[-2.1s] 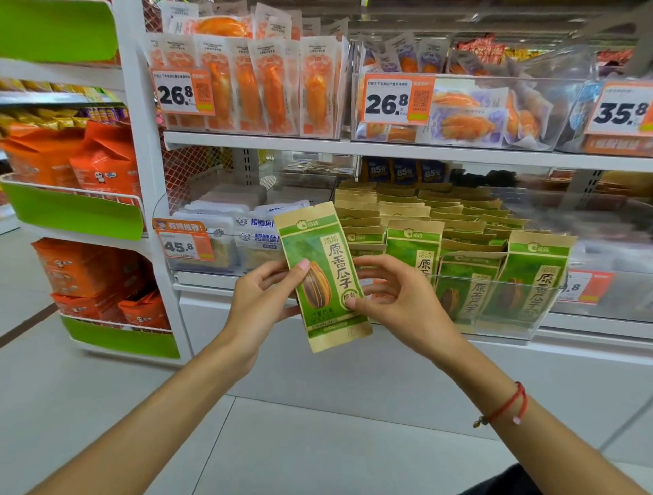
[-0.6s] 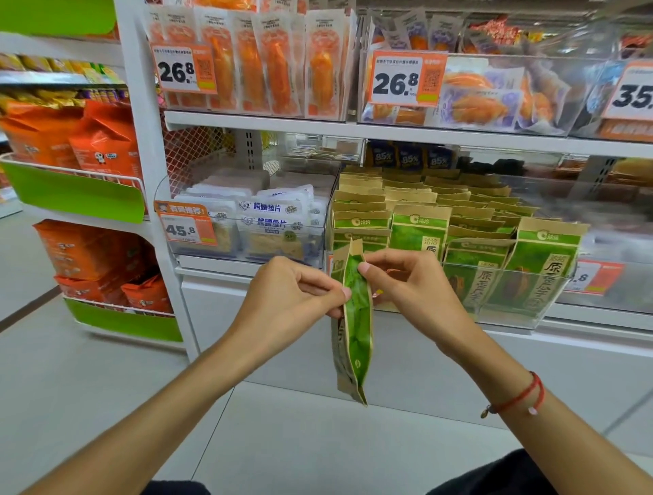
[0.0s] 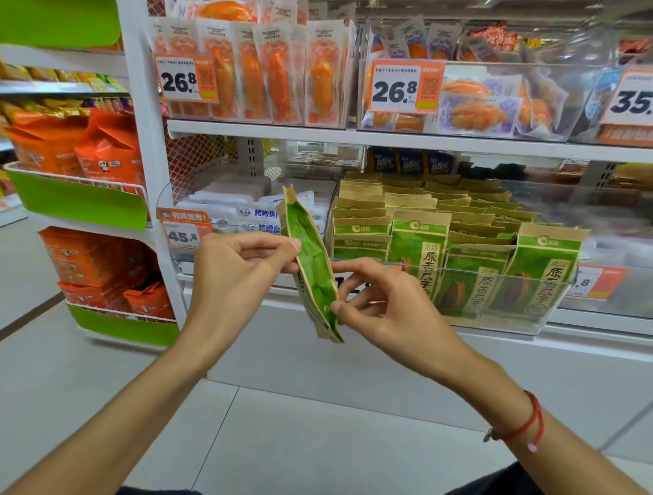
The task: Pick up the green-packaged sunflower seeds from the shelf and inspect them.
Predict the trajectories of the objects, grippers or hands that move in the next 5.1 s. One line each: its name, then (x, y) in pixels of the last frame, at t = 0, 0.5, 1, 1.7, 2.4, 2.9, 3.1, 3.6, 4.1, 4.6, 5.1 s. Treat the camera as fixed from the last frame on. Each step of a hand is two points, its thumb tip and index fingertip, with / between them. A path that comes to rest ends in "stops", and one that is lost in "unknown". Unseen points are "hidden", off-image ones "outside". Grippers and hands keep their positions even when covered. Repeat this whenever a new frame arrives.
green sunflower seed packet: (313, 265) (325, 266) (334, 271) (341, 292) (329, 313) (321, 300) (309, 276) (315, 270) (330, 260) (344, 286) (330, 250)
left hand: (299, 243)/(300, 242) (308, 245)/(313, 245) (310, 249)/(316, 247) (320, 279)/(322, 260) (356, 298)/(332, 269) (334, 275)/(323, 263) (314, 254)/(306, 247) (315, 250)/(314, 236) (311, 255)/(314, 243) (324, 277)/(332, 265) (288, 227)/(311, 231)
right hand: (332, 304)/(322, 268) (333, 298)/(338, 255) (335, 304)/(341, 257) (345, 285)/(342, 264) (341, 276)/(330, 280) (334, 290)/(319, 271) (317, 316)/(312, 271) (314, 319)/(323, 260) (332, 288)/(356, 238) (372, 255)/(370, 242) (318, 294)/(358, 237)

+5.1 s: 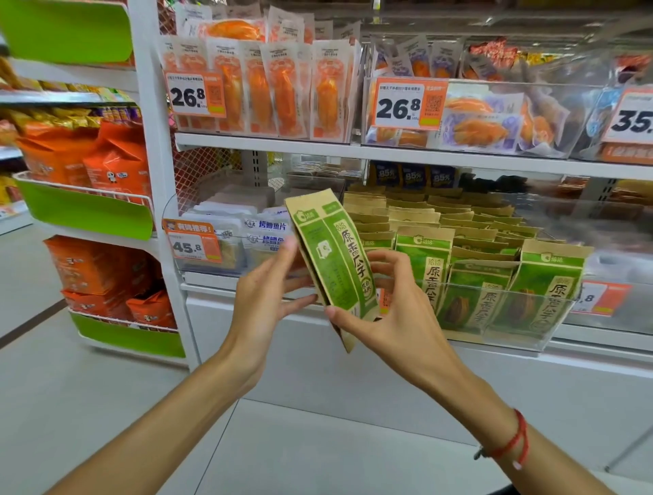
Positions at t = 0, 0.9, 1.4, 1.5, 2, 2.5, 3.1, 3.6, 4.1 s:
green sunflower seed packet: (335, 265) (349, 136) (352, 179) (355, 193) (362, 211) (363, 214) (360, 216) (365, 180) (370, 134)
left hand: (293, 243)/(316, 246) (333, 155)/(329, 137) (335, 176)/(336, 164) (333, 180)/(336, 167) (351, 197)/(351, 199) (349, 198)/(351, 202) (350, 211)/(352, 197) (346, 192)/(348, 185) (357, 151)/(351, 121)
right hand: (323, 309)/(362, 252) (383, 129)/(361, 132) (363, 180)/(360, 178) (365, 196)/(361, 194) (369, 208)/(368, 204) (372, 204)/(368, 204) (364, 214)/(369, 216) (372, 152)/(373, 161) (387, 87)/(384, 80)

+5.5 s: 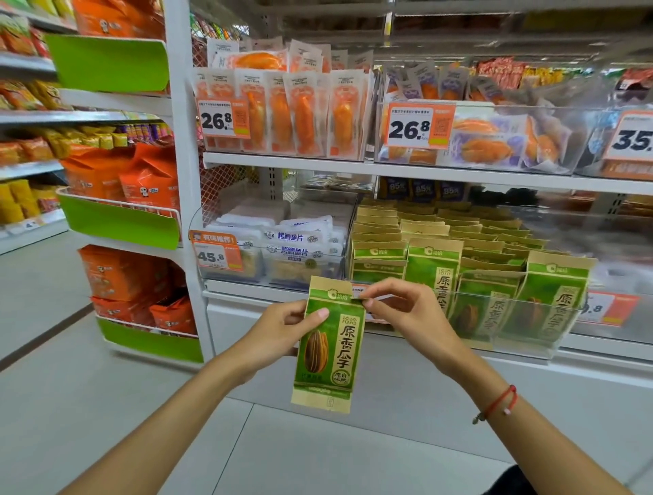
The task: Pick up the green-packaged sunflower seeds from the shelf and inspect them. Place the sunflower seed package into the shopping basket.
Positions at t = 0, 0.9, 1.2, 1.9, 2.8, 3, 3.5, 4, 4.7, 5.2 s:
green sunflower seed packet: (330, 345) (216, 298) (127, 241) hidden outside outside outside outside outside outside
left hand: (328, 308)/(337, 307) (230, 290)/(239, 290) (168, 286)/(167, 284) outside outside outside outside outside outside outside
right hand: (364, 301)/(358, 297) (250, 306)/(254, 290) (182, 289)/(181, 280) outside outside outside outside outside outside outside

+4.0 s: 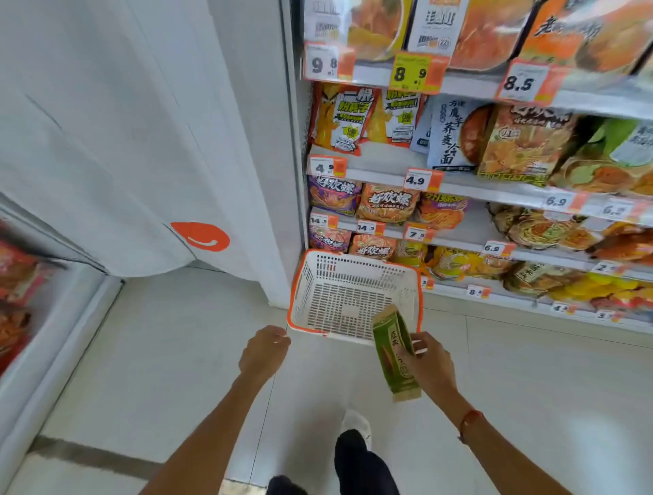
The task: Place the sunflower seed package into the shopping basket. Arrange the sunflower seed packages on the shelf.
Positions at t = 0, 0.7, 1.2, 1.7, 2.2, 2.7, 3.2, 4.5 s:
green sunflower seed packet: (395, 353) (338, 298) (319, 308) (321, 299) (321, 299) (321, 299) (321, 299) hidden
left hand: (284, 338)/(285, 333) (303, 300)/(291, 304) (294, 300)/(294, 307) (301, 302)/(287, 297) (318, 307)/(314, 305) (389, 298)/(388, 304) (422, 426)/(418, 425) unknown
right hand: (396, 341)/(405, 337) (346, 296)/(351, 294) (323, 310)/(328, 295) (332, 312)/(335, 298) (347, 312)/(343, 313) (429, 314)/(423, 313) outside/(464, 478) unknown

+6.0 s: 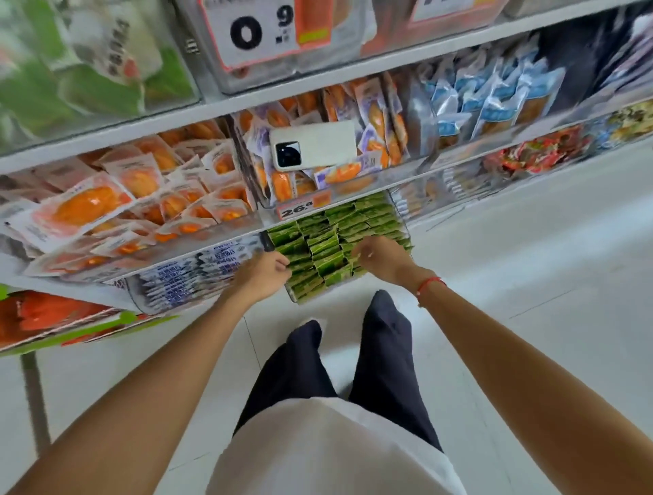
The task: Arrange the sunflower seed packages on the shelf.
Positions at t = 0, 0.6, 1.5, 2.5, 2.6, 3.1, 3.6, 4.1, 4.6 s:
green sunflower seed packet: hidden hidden (291, 253) (291, 246) (290, 246) (291, 253) (303, 296) (303, 323) (313, 325)
left hand: (290, 272)/(288, 266) (295, 278)/(290, 269) (279, 256)/(281, 251) (288, 257)/(275, 239) (288, 258)/(273, 238) (277, 252)/(266, 239) (295, 304)/(291, 297) (291, 323)/(285, 312) (306, 329)/(300, 315)
right hand: (367, 257)/(351, 257) (366, 237)/(353, 240) (299, 251)/(298, 248) (293, 241)/(292, 230) (293, 241)/(292, 231) (294, 247)/(296, 243) (311, 294)/(309, 283) (309, 319)/(305, 314) (319, 300)/(317, 304)

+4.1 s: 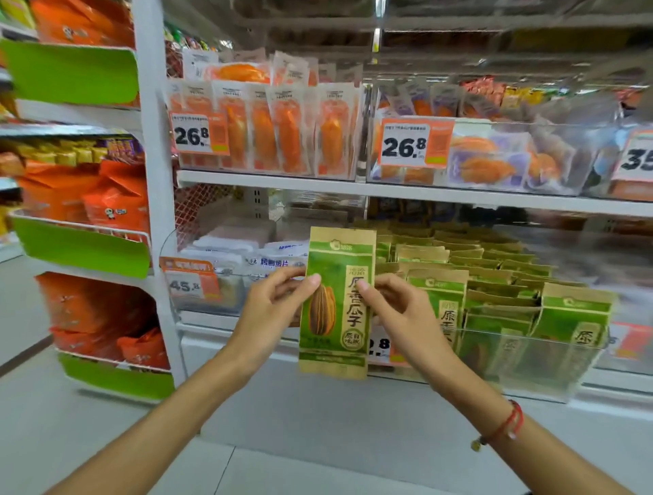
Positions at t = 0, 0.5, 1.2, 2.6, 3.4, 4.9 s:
green sunflower seed packet: (338, 303) (352, 332) (311, 287) (298, 316) (294, 286) (275, 337)
left hand: (319, 276)/(320, 268) (338, 307)/(338, 298) (284, 269)/(289, 260) (306, 307)/(295, 284) (276, 275)/(284, 280) (292, 331)/(278, 284)
right hand: (355, 285)/(350, 285) (388, 262)/(382, 259) (337, 301)/(335, 286) (315, 325)/(304, 300) (326, 297)/(323, 274) (301, 303)/(287, 301)

